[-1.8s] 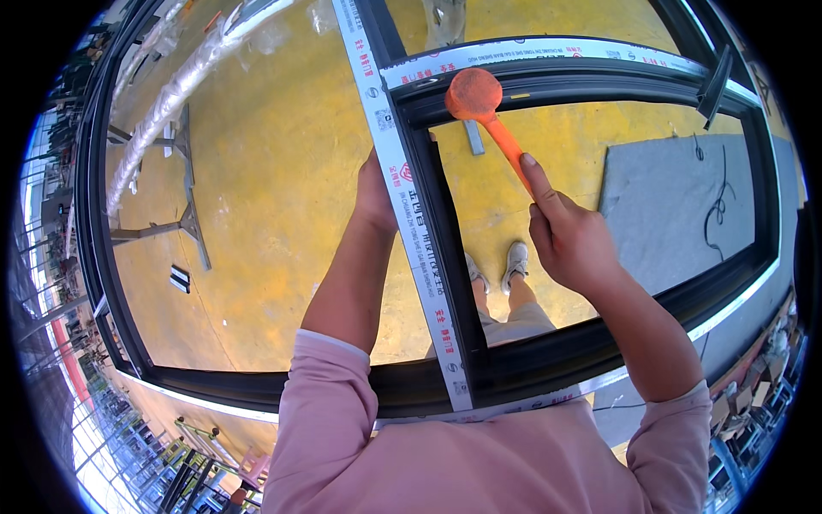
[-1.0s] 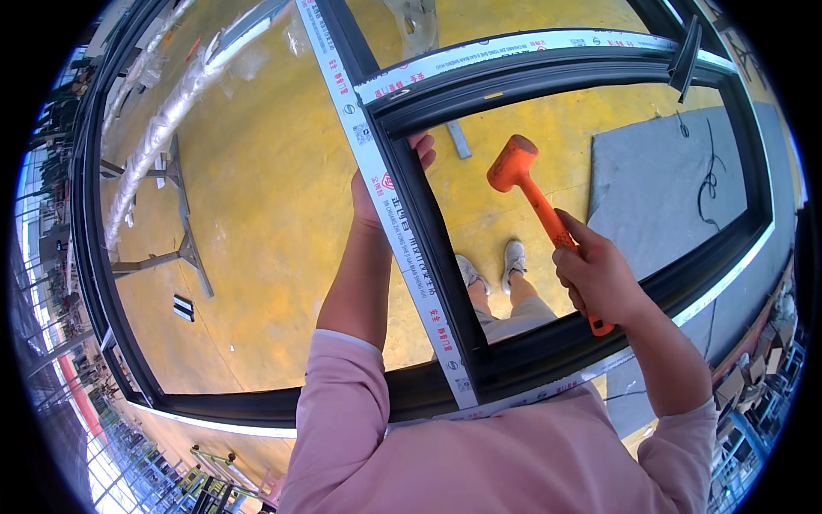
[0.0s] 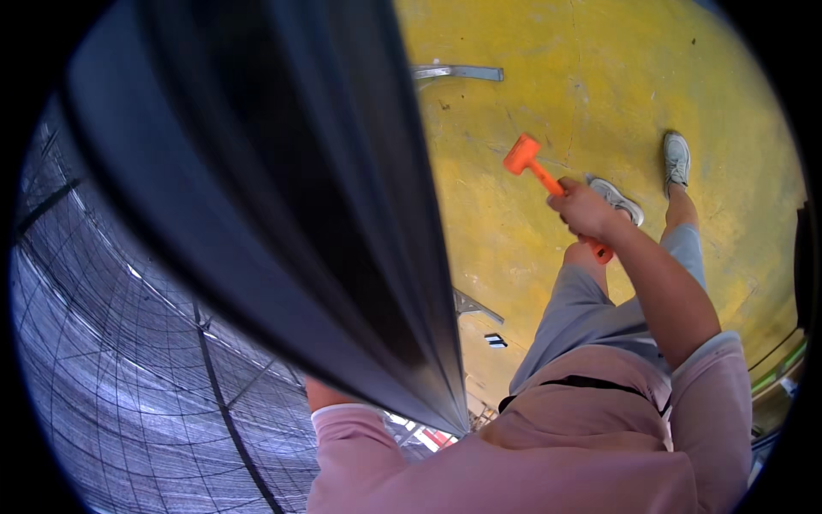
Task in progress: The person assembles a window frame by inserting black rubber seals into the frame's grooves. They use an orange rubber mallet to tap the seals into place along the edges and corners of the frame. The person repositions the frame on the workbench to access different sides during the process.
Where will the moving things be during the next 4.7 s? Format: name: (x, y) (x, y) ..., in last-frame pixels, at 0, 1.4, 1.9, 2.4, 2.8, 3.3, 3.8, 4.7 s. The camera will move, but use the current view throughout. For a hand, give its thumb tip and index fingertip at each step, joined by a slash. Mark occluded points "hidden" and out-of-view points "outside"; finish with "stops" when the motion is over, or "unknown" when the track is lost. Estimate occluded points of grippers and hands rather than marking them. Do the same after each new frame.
orange rubber mallet: (546, 180) (554, 188) hidden hidden (232, 289) (388, 221) (378, 232) (385, 234)
left hand: (313, 284)/(304, 285) (296, 283)/(294, 279) (237, 502)/(218, 493) (275, 447)/(265, 426) unknown

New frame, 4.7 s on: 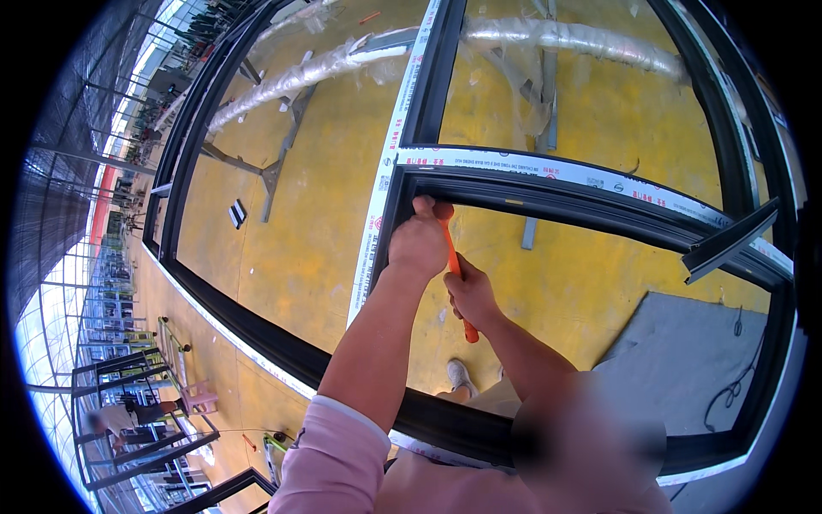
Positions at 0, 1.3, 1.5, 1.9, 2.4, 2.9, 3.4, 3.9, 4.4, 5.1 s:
orange rubber mallet: (453, 261) (423, 154) (410, 147) (457, 148) (436, 143) (447, 138) (444, 142) (518, 241) (588, 342) (514, 269)
left hand: (428, 232)/(422, 202) (369, 335)/(356, 297) (378, 344)/(364, 309) (382, 347)/(368, 309) (382, 344)/(368, 307) (386, 358)/(371, 310) (387, 357)/(372, 310) (457, 279)/(470, 266) (425, 192)/(434, 181) (419, 205)/(426, 193)
right hand: (450, 275)/(443, 263) (368, 132)/(384, 122) (366, 117)/(386, 117) (414, 122)/(428, 111) (409, 108)/(415, 130) (408, 115)/(427, 102) (401, 125)/(413, 117) (481, 242)/(494, 243) (573, 335)/(570, 336) (509, 279)/(507, 283)

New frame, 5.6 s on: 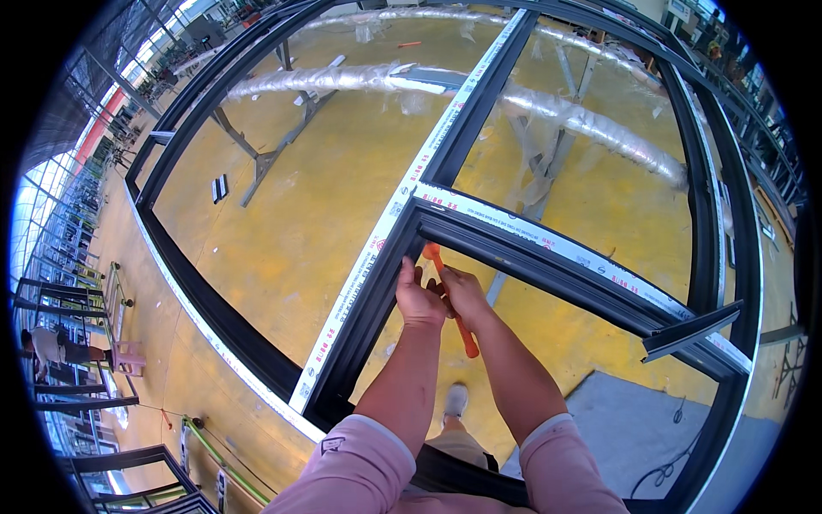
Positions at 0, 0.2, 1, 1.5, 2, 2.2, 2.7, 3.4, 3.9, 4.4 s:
orange rubber mallet: (442, 275) (446, 278) (500, 319) (503, 299) (457, 265) (473, 267) (596, 341) (471, 352) (425, 269) (421, 273)
left hand: (402, 258)/(407, 261) (407, 257)/(411, 257) (415, 242)/(427, 232) (438, 234)/(440, 233) (422, 232)/(440, 232) (423, 232)/(439, 229) (481, 252)/(495, 256) (393, 317)/(384, 305) (384, 316)/(380, 298) (339, 394)/(337, 394)
right hand: (445, 269)/(434, 272) (448, 273)/(437, 281) (502, 319)/(494, 319) (506, 309)/(494, 305) (459, 263)/(456, 277) (476, 268)/(475, 278) (595, 345)/(590, 349) (468, 358)/(463, 363) (428, 279)/(433, 285) (423, 285)/(430, 288)

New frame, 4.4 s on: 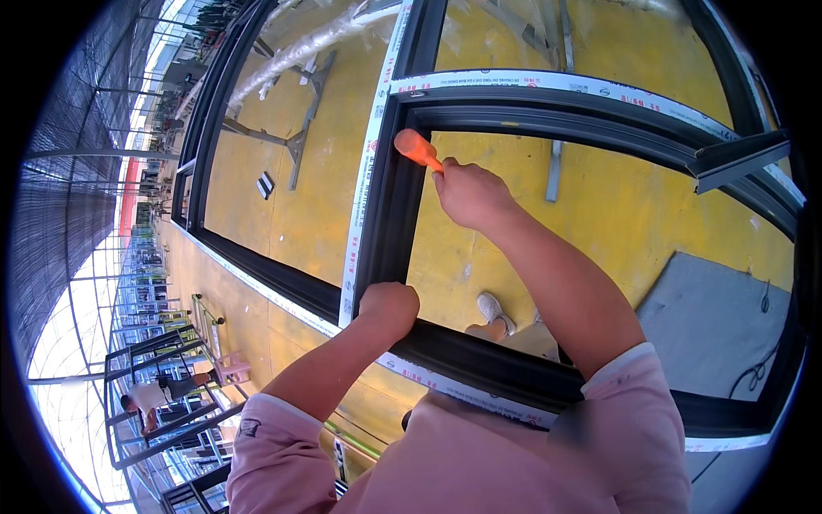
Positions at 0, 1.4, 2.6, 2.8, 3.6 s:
orange rubber mallet: (435, 164) (481, 318) (664, 370) (682, 374) (465, 339)
left hand: (398, 311)/(396, 312) (398, 314)/(393, 312) (384, 303)/(382, 295) (388, 306)/(386, 295) (410, 298)/(415, 296)
right hand: (440, 174)/(452, 177) (477, 338)/(495, 324) (663, 394)/(666, 379) (682, 397)/(687, 382) (489, 352)/(468, 325)

